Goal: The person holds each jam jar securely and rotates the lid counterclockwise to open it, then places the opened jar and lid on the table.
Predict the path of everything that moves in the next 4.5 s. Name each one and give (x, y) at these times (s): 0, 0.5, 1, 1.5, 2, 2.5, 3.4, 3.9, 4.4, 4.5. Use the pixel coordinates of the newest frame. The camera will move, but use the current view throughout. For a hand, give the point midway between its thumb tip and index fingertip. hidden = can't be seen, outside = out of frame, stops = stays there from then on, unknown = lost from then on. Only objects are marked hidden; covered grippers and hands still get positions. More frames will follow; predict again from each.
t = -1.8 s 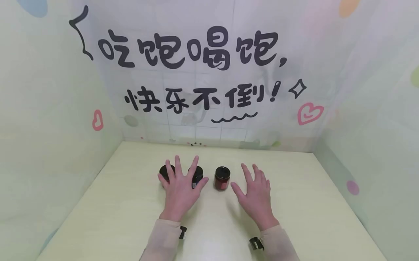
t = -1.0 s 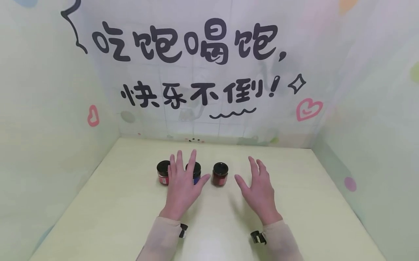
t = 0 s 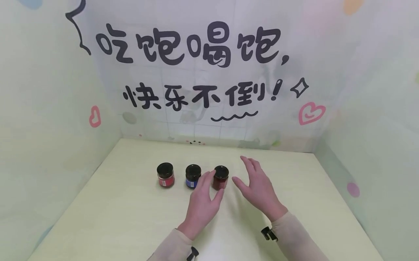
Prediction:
right hand: (231, 166) (226, 169) (220, 169) (218, 166) (214, 168) (213, 170) (211, 173) stops

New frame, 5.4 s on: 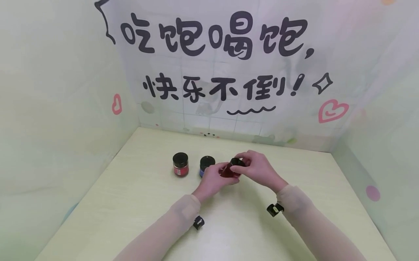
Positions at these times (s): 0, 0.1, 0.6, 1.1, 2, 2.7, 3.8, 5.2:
dark red jam jar: (229, 170) (229, 171) (229, 171) (227, 172) (225, 172) (225, 175) (221, 176) (221, 176)
black lid of dark red jam jar: (238, 164) (238, 164) (238, 164) (236, 166) (233, 167) (233, 168) (229, 169) (230, 170)
left hand: (231, 172) (231, 172) (229, 173) (227, 177) (226, 176) (225, 179) (221, 181) (221, 181)

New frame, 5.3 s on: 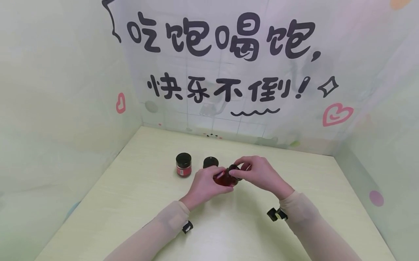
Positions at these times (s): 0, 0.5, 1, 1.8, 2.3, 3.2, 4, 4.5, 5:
dark red jam jar: (225, 178) (226, 178) (228, 179) (228, 179) (229, 180) (236, 179) (249, 171) (253, 170) (258, 170)
black lid of dark red jam jar: (234, 172) (237, 172) (240, 172) (240, 173) (241, 174) (251, 172) (287, 184) (309, 206) (331, 226)
left hand: (225, 182) (226, 182) (228, 183) (228, 183) (229, 183) (235, 178) (244, 175) (248, 172) (254, 172)
right hand: (226, 170) (227, 171) (230, 172) (228, 169) (228, 171) (239, 169) (273, 183) (301, 206) (325, 231)

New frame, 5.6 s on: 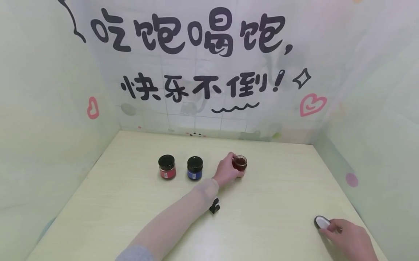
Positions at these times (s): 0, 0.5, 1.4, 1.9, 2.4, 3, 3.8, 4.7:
left hand: (235, 166) (235, 166) (224, 159) (210, 162) (199, 166) (186, 167) (183, 166) (189, 166)
right hand: (316, 230) (316, 227) (294, 197) (272, 185) (259, 176) (248, 170) (234, 162) (224, 157)

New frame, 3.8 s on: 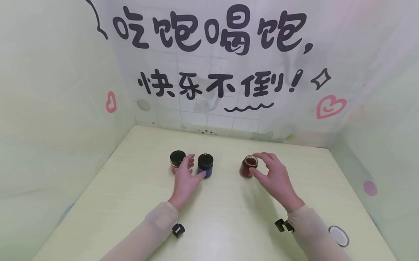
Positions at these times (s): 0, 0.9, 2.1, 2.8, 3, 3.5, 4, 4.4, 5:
blue-labeled jam jar: (206, 169) (205, 168) (205, 168) (211, 169) (212, 169) (216, 171) (219, 172) stops
black lid of blue-labeled jam jar: (206, 159) (206, 159) (207, 159) (214, 159) (218, 161) (224, 163) (228, 164) stops
left hand: (194, 163) (200, 163) (202, 169) (207, 166) (209, 167) (214, 170) (218, 172) stops
right hand: (246, 162) (236, 157) (227, 155) (224, 154) (224, 153) (221, 153) (220, 157) (220, 161) (219, 163)

